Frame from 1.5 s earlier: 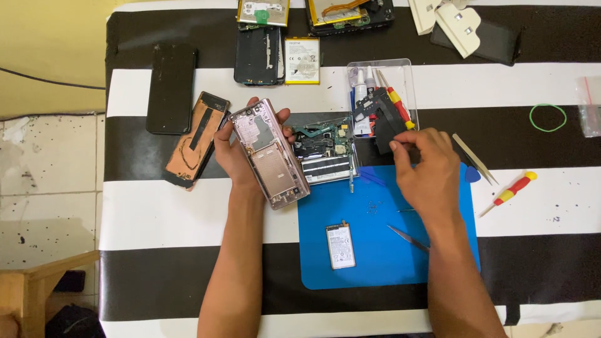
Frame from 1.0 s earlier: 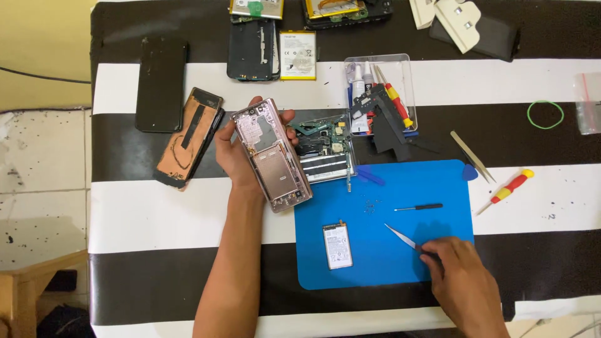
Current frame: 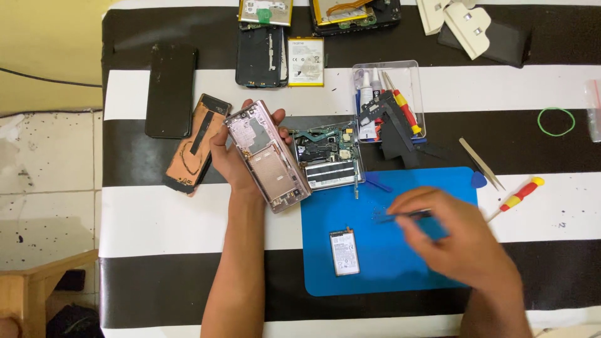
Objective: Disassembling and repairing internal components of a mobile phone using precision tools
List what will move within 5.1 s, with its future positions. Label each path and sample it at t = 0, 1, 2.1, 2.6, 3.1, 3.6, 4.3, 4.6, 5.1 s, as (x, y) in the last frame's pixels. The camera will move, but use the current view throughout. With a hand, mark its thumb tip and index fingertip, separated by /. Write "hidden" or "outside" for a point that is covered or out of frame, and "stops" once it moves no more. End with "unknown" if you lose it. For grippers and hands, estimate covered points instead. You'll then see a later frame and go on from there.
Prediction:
dark steel tweezers: (406, 215) (361, 126) (362, 135) (360, 137) (351, 139) (370, 139) (377, 150) (367, 139) (362, 136)
narrow black bracket: hidden hidden hidden hidden (331, 161) (346, 171) (339, 217) stops
right hand: (402, 226)/(395, 212) (357, 132)/(360, 125) (356, 142)/(358, 133) (352, 146)/(352, 138) (343, 149)/(344, 142) (358, 153)/(361, 148) (366, 164)/(368, 152) (360, 145)/(362, 140) (354, 142)/(355, 138)

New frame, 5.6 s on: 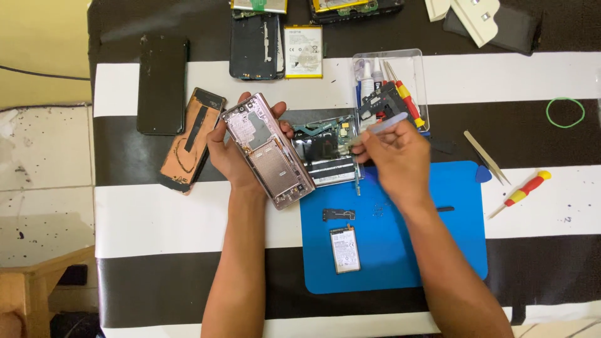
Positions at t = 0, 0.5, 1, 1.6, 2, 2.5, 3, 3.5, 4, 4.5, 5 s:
pink phone frame: (269, 150) (267, 151) (269, 152) (269, 152) (270, 152) (279, 164) (345, 242) (356, 279) (287, 158) (271, 137) (279, 139)
dark steel tweezers: (378, 129) (366, 171) (351, 157) (338, 166) (368, 178) (444, 213) (441, 201) (439, 188) (437, 174) (396, 169) (376, 183)
black speaker module: (324, 145) (336, 212) stops
small green circuit board: hidden hidden hidden hidden (330, 155) (344, 170) stops
left hand: (222, 122)/(251, 94) (220, 123)/(248, 96) (221, 124)/(252, 96) (222, 123)/(251, 95) (222, 124)/(250, 95) (221, 153)/(239, 112) outside/(290, 256) (324, 251)/(398, 258) (248, 139)/(321, 132) (236, 124)/(294, 111) (249, 127)/(304, 112)
right hand: (367, 134)/(369, 131) (364, 181)/(360, 172) (335, 149)/(333, 142) (324, 161)/(331, 159) (351, 172)/(356, 176) (419, 204)/(434, 211) (399, 197)/(377, 208) (377, 223)/(386, 244) (430, 164)/(406, 149) (376, 169)/(378, 162) (360, 187)/(360, 194)

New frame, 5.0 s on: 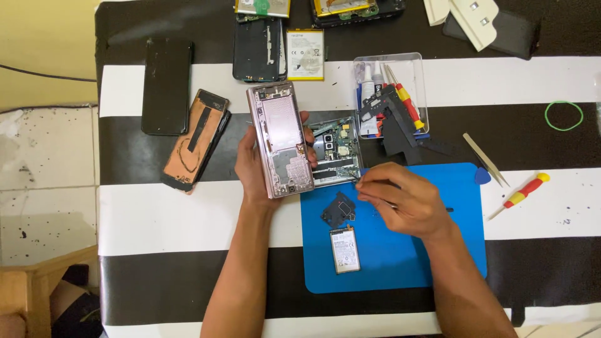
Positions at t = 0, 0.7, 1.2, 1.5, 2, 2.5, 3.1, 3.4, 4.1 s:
pink phone frame: (281, 140) (282, 139) (284, 140) (284, 140) (284, 140) (283, 141) (284, 141) (282, 141) (293, 154)
dark steel tweezers: (376, 184) (373, 187) (371, 183) (372, 180) (376, 179) (370, 183) (363, 173) (365, 174) (404, 155)
small green circuit board: (347, 171) (347, 170) (346, 164) (345, 161) (345, 160) (344, 160) (343, 159) (343, 160) (349, 143)
left hand: (251, 128)/(306, 113) (251, 129)/(304, 112) (253, 128)/(307, 112) (253, 130)/(306, 114) (254, 128)/(307, 112) (254, 129)/(306, 112) (256, 129)/(305, 113) (254, 130)/(305, 112) (259, 142)/(314, 124)
right hand: (360, 188)/(360, 194) (359, 188)/(355, 194) (360, 178)/(357, 181) (357, 175)/(357, 176) (360, 169)/(360, 169) (361, 176)/(358, 180) (359, 170)/(356, 171) (362, 168)/(358, 171) (393, 152)/(400, 149)

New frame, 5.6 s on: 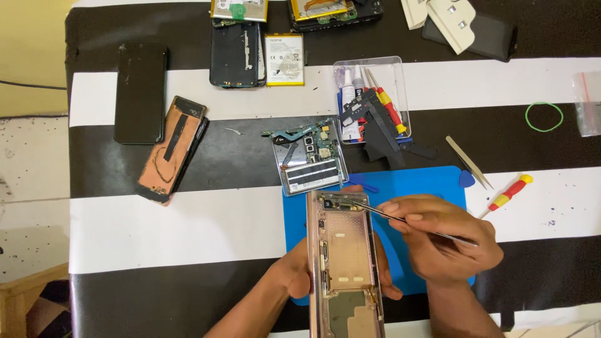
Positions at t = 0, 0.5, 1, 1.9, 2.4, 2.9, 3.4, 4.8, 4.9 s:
pink phone frame: (346, 268) (341, 269) (331, 264) (335, 263) (332, 264) (347, 270) (353, 264) (344, 278) (344, 278)
dark steel tweezers: (413, 223) (405, 230) (390, 235) (388, 235) (415, 224) (425, 249) (417, 243) (406, 260) (406, 260)
small green circuit board: (344, 201) (340, 202) (335, 198) (339, 196) (337, 196) (361, 210) (350, 199) (347, 219) (347, 219)
left hand: (297, 286)/(361, 186) (287, 287)/(356, 189) (283, 265)/(362, 201) (290, 271)/(364, 207) (293, 277)/(357, 188) (335, 233)/(378, 190) (337, 219)/(343, 176) (299, 229)/(343, 201) (298, 229)/(344, 200)
right hand: (389, 222)/(411, 219) (382, 230)/(398, 225) (379, 242)/(383, 227) (374, 240)/(378, 233) (395, 226)/(408, 217) (413, 247)/(424, 246) (404, 256)/(409, 241) (401, 266)/(393, 255) (407, 266)/(395, 255)

